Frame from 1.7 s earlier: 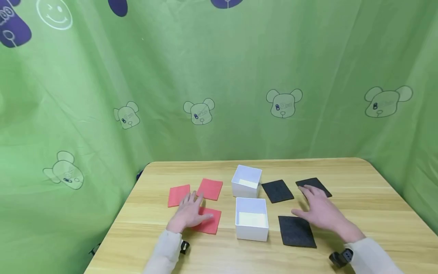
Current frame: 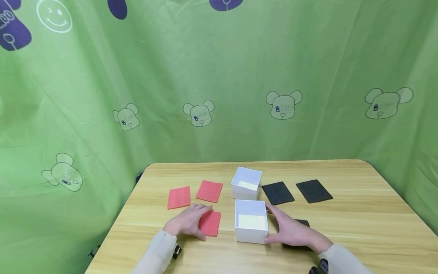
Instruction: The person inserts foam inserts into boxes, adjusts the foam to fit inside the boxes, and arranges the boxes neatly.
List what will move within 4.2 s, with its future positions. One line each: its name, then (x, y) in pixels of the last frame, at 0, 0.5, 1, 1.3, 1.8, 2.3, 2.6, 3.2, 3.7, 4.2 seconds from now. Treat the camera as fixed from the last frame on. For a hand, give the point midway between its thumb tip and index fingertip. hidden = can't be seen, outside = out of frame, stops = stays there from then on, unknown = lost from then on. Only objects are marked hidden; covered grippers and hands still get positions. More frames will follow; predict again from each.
red foam square: (208, 222) (209, 219) (212, 208) (217, 201) (237, 204) (250, 212) (253, 214) stops
left hand: (221, 221) (222, 217) (224, 206) (229, 199) (249, 202) (261, 210) (263, 212) (266, 212) (267, 213) (262, 212)

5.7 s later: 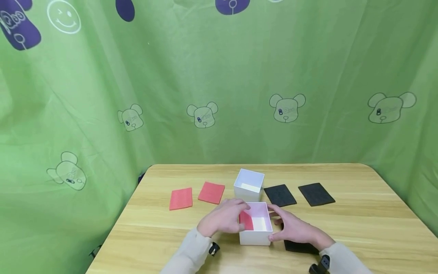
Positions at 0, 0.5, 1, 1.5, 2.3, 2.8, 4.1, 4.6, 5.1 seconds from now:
red foam square: (211, 193) (211, 193) (211, 193) (211, 193) (214, 191) (215, 192) (243, 206) (257, 217) (257, 216)
left hand: (258, 215) (257, 217) (250, 202) (231, 192) (227, 193) (225, 192) (252, 205) (265, 215) (267, 218)

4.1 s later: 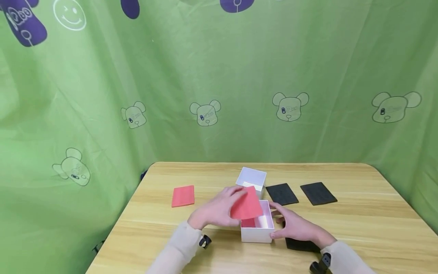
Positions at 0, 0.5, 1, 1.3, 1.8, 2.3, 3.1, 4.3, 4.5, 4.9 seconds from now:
red foam square: (246, 203) (260, 215) (260, 213) (259, 214) (261, 215) stops
left hand: (254, 203) (268, 213) (269, 216) (271, 216) (277, 214) (280, 215) (280, 217) stops

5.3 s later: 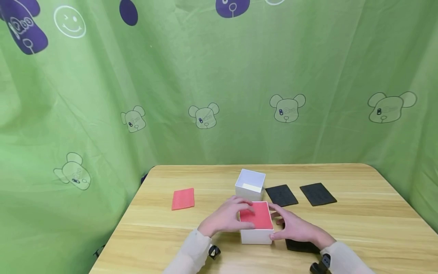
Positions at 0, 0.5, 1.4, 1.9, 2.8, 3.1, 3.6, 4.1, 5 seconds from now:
left hand: (266, 218) (262, 217) (259, 217) (272, 215) (276, 214) (277, 214) (270, 211) (230, 200) (201, 197)

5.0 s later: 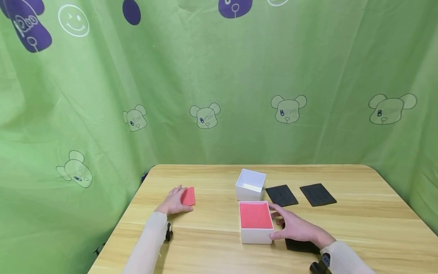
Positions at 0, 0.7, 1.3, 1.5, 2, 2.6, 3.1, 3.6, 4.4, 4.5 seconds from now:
red foam square: (187, 196) (189, 199) (192, 203) (195, 202) (208, 202) (229, 202) (249, 212) (259, 216) stops
left hand: (201, 197) (203, 199) (205, 202) (209, 201) (223, 201) (245, 201) (265, 209) (273, 213) (277, 215) (277, 215)

